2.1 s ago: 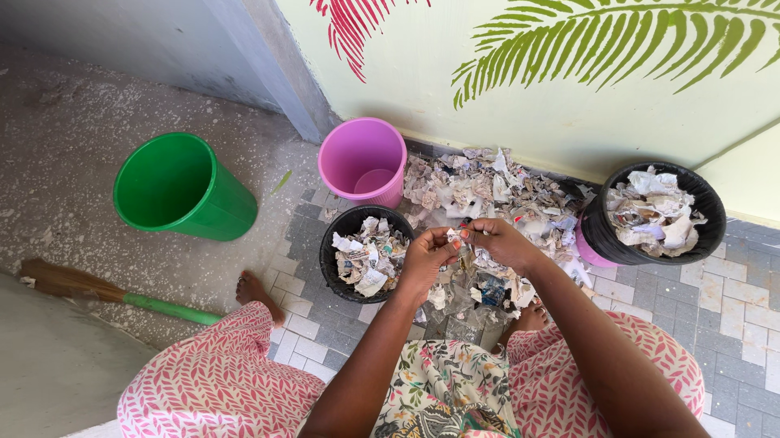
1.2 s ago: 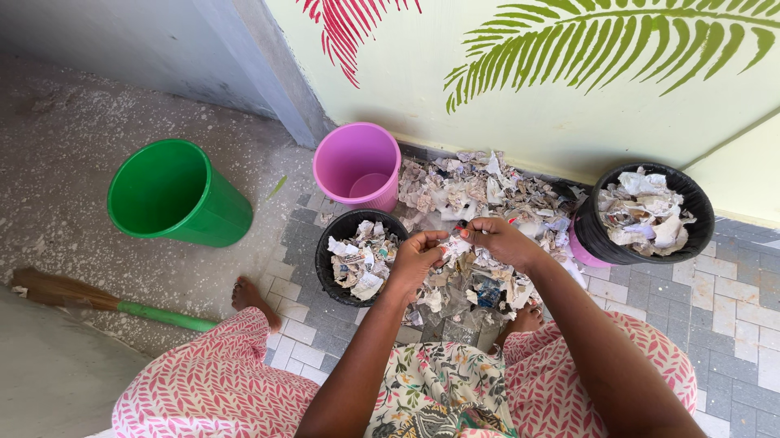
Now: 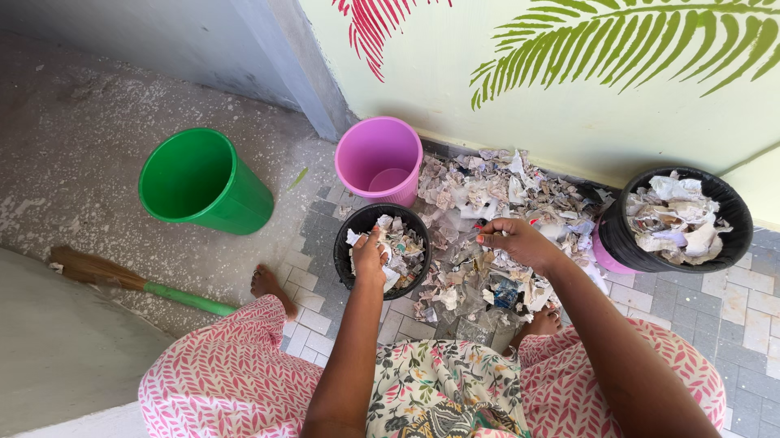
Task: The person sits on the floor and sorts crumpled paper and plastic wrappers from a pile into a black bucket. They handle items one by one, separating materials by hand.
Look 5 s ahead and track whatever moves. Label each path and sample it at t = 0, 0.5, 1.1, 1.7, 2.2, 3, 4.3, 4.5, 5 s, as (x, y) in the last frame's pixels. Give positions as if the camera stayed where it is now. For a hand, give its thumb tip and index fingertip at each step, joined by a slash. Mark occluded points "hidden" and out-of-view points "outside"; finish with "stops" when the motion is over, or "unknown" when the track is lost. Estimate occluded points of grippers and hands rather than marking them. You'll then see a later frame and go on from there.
crumpled white paper scrap: hidden (491, 245) (469, 240) (469, 238) stops
handful of paper scraps: (500, 234) (498, 242) (497, 235) (499, 233) (498, 235) (502, 234) (485, 246) stops
left hand: (377, 226)/(367, 234) (488, 255)/(484, 241) (465, 244)/(468, 243) (457, 238)/(456, 235) (473, 246)/(470, 232) (451, 233)/(457, 235) (452, 234)/(456, 240) (457, 237)/(454, 227) (461, 243)/(449, 217)
right hand: (478, 240)/(478, 241) (490, 219)/(478, 232) (477, 242)/(472, 240) (477, 240)/(475, 241) (480, 241)/(474, 242) (481, 242)/(478, 245) (470, 252)/(464, 237) stops

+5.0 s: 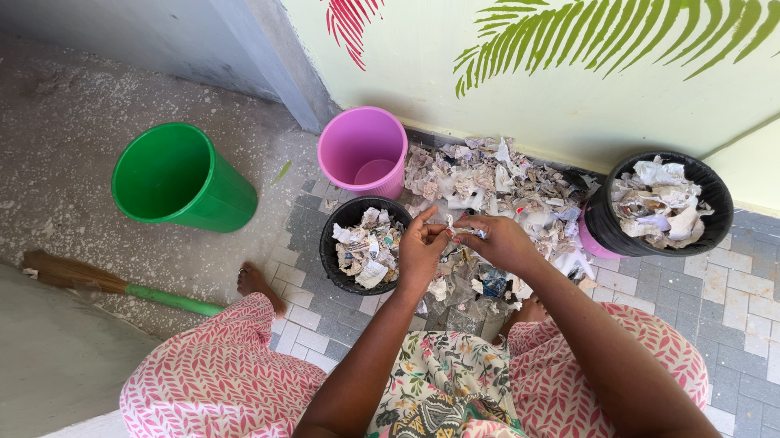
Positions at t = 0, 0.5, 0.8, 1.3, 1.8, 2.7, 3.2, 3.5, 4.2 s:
crumpled white paper scrap: (452, 226) (453, 227) (456, 233) (451, 233) (450, 237) (365, 230) hidden hidden hidden
white paper strip: hidden hidden hidden hidden hidden hidden (476, 230) (474, 243) (450, 230)
handful of paper scraps: (477, 232) (480, 230) (484, 224) (481, 229) (479, 228) (486, 220) stops
left hand: (448, 234)/(435, 208) (449, 238)/(445, 208) (445, 236)/(442, 212) (473, 250)/(456, 227) (446, 236)/(449, 236) (371, 222)/(365, 219) (475, 237)/(472, 239) (458, 229)/(458, 232) (465, 235)/(462, 227)
right hand: (460, 242)/(456, 226) (458, 240)/(462, 231) (465, 230)/(463, 229) (461, 236)/(458, 236) (457, 236)/(458, 237) (465, 219)/(465, 228) (471, 210)/(466, 220) (464, 230)/(463, 224) (467, 235)/(462, 229)

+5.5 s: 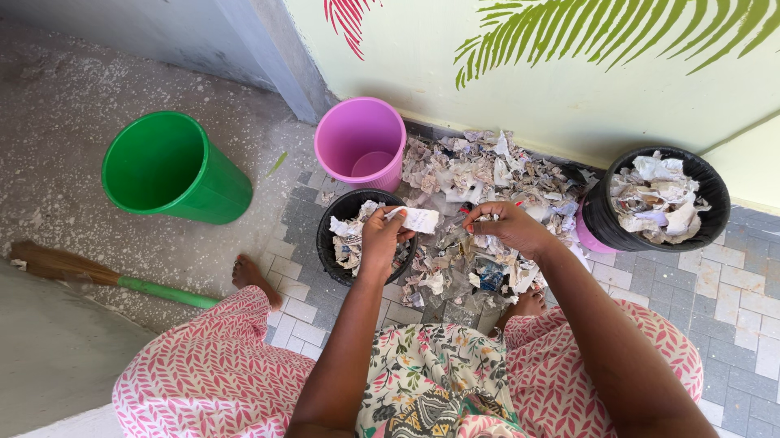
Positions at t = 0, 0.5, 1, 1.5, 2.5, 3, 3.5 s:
white paper strip: (417, 219) (380, 233) hidden hidden hidden hidden hidden
left hand: (402, 213)/(404, 212) (366, 231)/(362, 238) (468, 233)/(466, 236) (450, 226)/(453, 232) stops

